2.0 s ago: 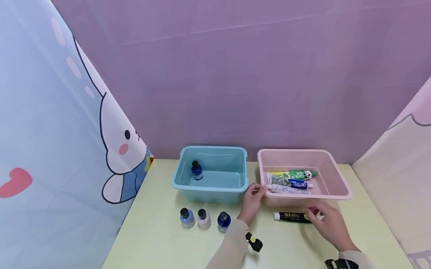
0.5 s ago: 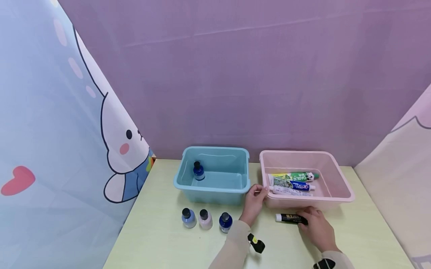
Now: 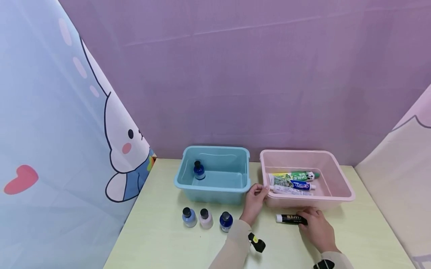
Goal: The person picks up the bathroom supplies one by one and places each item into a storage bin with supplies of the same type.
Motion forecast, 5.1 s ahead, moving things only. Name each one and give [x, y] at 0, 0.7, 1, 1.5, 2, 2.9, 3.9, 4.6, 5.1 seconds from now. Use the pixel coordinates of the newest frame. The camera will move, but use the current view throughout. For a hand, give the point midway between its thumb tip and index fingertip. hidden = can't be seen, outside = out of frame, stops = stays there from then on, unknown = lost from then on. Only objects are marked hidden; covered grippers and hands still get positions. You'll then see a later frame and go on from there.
black toothpaste tube with white cap: [295, 219] [295, 220] [295, 221] [295, 222] [296, 219] [298, 214] [302, 206] [306, 200] [309, 192]
right hand: [298, 221] [298, 223] [298, 222] [299, 222] [299, 220] [303, 216] [305, 206] [310, 200] [313, 192]

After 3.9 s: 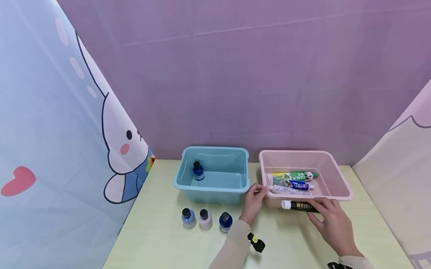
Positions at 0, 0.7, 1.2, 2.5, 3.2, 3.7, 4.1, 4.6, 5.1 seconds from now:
black toothpaste tube with white cap: [302, 206] [306, 200] [309, 193] [304, 173] [302, 166] [300, 165] [299, 166] [298, 167] [296, 168]
right hand: [305, 206] [309, 200] [312, 192] [309, 174] [307, 168] [304, 166] [303, 167] [301, 168] [299, 169]

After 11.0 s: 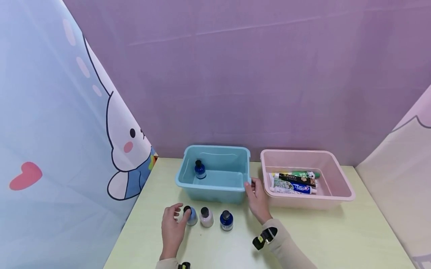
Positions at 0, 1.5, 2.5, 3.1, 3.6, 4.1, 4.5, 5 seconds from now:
light blue bottle with black cap: [191, 215] [190, 215] [189, 214] [186, 210] [184, 204] [182, 199] [181, 195] [182, 191]
left hand: [184, 208] [187, 210] [186, 211] [182, 205] [181, 200] [178, 193] [177, 189] [179, 184]

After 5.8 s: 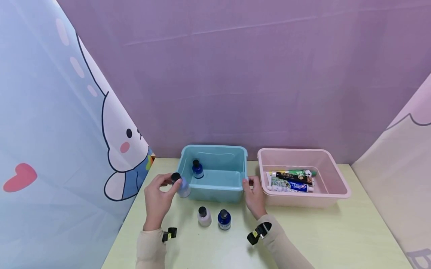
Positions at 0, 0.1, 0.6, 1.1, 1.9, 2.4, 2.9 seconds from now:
light blue bottle with black cap: [181, 185] [181, 184] [184, 178] [188, 172] [198, 166] [200, 165] [203, 164]
left hand: [177, 178] [177, 177] [178, 171] [184, 165] [196, 160] [199, 159] [200, 161]

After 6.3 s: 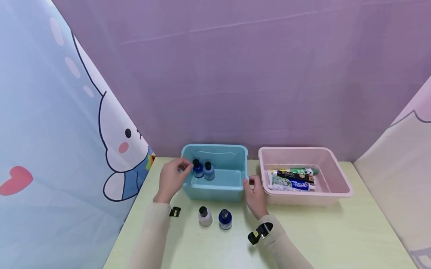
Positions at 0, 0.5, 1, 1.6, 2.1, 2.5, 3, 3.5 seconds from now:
left hand: [190, 166] [195, 201] [205, 213] [203, 212] [204, 212] [204, 212] [203, 211] [201, 208]

